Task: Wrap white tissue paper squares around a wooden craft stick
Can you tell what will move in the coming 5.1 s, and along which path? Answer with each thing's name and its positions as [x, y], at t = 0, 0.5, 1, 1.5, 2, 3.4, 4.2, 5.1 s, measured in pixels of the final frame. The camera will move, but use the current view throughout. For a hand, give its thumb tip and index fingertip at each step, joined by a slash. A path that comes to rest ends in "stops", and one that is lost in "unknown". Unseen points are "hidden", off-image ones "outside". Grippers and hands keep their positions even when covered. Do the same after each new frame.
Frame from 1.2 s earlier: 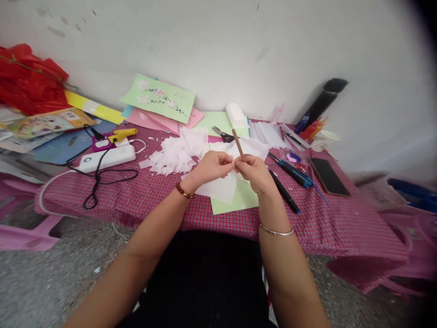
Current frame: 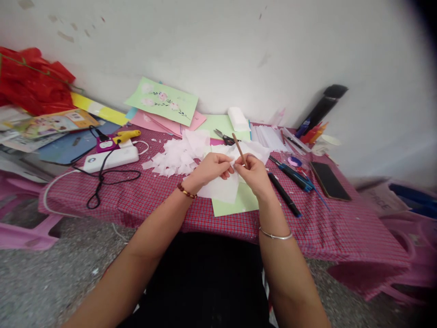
white tissue paper sheet: [222, 186] [221, 186] [220, 186] [223, 187] [223, 187] [235, 162] stops
left hand: [229, 167]/[235, 169] [232, 167]/[232, 170] [230, 168]/[231, 171] [234, 170]/[231, 174] [233, 169]/[236, 174] [226, 170]/[232, 166] [234, 172]/[234, 176] [234, 173]/[235, 179]

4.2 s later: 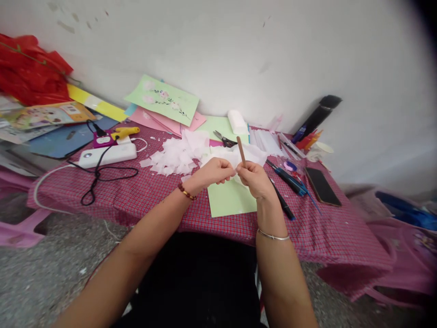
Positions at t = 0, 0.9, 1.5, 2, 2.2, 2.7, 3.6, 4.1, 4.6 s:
wooden craft stick: [242, 152] [240, 153] [240, 153] [236, 155] [241, 152] [245, 151] [246, 151] [256, 130] [255, 133]
white tissue paper sheet: [231, 161] [233, 161] [232, 160] [231, 160] [232, 160] [235, 163] [233, 168] [243, 173] [242, 175]
left hand: [233, 173]/[233, 178] [232, 175]/[234, 180] [232, 175]/[233, 181] [230, 176]/[231, 181] [231, 173]/[233, 179] [233, 168]/[232, 175] [231, 166]/[227, 168] [247, 151]/[241, 156] [241, 154]/[246, 146]
right hand: [236, 168]/[238, 172] [236, 172]/[238, 175] [236, 172]/[237, 176] [235, 172]/[237, 176] [236, 171]/[239, 175] [237, 169]/[240, 172] [239, 166]/[241, 170] [248, 149]/[252, 153] [256, 157]/[256, 154]

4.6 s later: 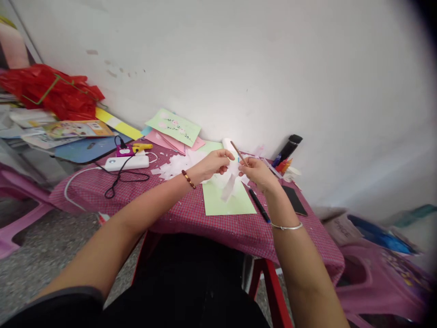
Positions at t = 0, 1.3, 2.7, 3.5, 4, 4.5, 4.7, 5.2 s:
wooden craft stick: [238, 153] [228, 186] [233, 186] [229, 186] [237, 182] [236, 183] [239, 183] [246, 183]
white tissue paper sheet: [230, 179] [217, 194] [223, 211] [222, 218] [225, 216] [224, 216] [225, 214] [224, 208]
left hand: [230, 165]/[233, 160] [226, 181]/[216, 183] [223, 194]/[217, 200] [225, 196]/[220, 197] [221, 193]/[217, 203] [221, 196]/[218, 200] [219, 196]/[216, 200] [220, 190]/[214, 197]
right hand: [239, 168]/[239, 166] [229, 197]/[229, 189] [230, 197]/[231, 201] [228, 198]/[230, 202] [232, 197]/[235, 202] [233, 198]/[235, 203] [234, 198]/[236, 202] [237, 196]/[240, 202]

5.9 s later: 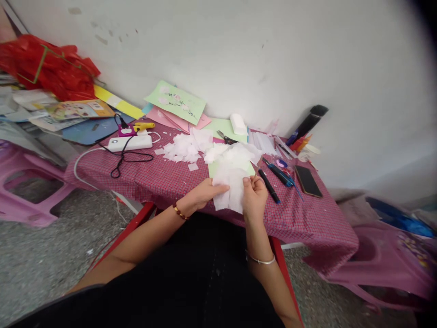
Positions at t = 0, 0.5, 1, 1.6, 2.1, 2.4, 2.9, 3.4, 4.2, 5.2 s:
wooden craft stick: [255, 176] [257, 174] [263, 172] [233, 168] [241, 168] [249, 167] [261, 167] [262, 169] [267, 172] [270, 163]
white tissue paper sheet: [230, 189] [228, 188] [227, 193] [217, 197] [223, 196] [223, 189] [226, 182] [225, 180] [234, 189] [235, 185]
left hand: [232, 189]/[231, 187] [217, 188]/[216, 190] [226, 175]/[214, 185] [209, 190]/[216, 165] [219, 168]/[215, 175] [212, 160]/[210, 169] [202, 155]/[201, 164] [199, 163]/[200, 163] [229, 167]/[221, 174] [230, 167]/[220, 176]
right hand: [245, 178]/[248, 183] [252, 178]/[254, 183] [251, 181]/[252, 175] [230, 181]/[235, 188] [234, 183]/[238, 189] [241, 182]/[242, 185] [250, 181]/[252, 185] [253, 181]/[255, 187] [253, 184]/[258, 177] [259, 176]/[260, 185]

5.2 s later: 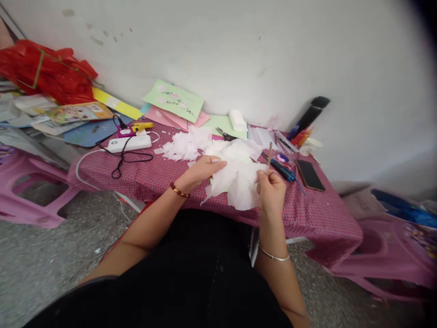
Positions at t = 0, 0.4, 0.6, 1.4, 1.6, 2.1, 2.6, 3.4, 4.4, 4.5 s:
wooden craft stick: [269, 158] [275, 159] [273, 158] [281, 156] [284, 171] [244, 164] [240, 167] [242, 168] [246, 168] [255, 169]
white tissue paper sheet: [235, 181] [234, 180] [236, 180] [242, 164] [240, 165] [225, 172] [221, 181] [223, 187] [225, 176] [228, 178]
left hand: [228, 163]/[219, 172] [219, 163]/[211, 170] [219, 166]/[218, 166] [227, 157]/[232, 156] [221, 179]/[230, 176] [225, 194]/[224, 188] [221, 178]/[214, 188] [228, 189]/[220, 190] [216, 172]/[208, 182] [222, 179]/[211, 188]
right hand: [259, 171]/[260, 181] [264, 171]/[265, 180] [262, 171]/[264, 181] [265, 169]/[263, 167] [264, 183]/[262, 180] [237, 178]/[239, 181] [234, 180]/[236, 184] [236, 180]/[239, 187] [244, 180]/[245, 186] [246, 179]/[245, 182]

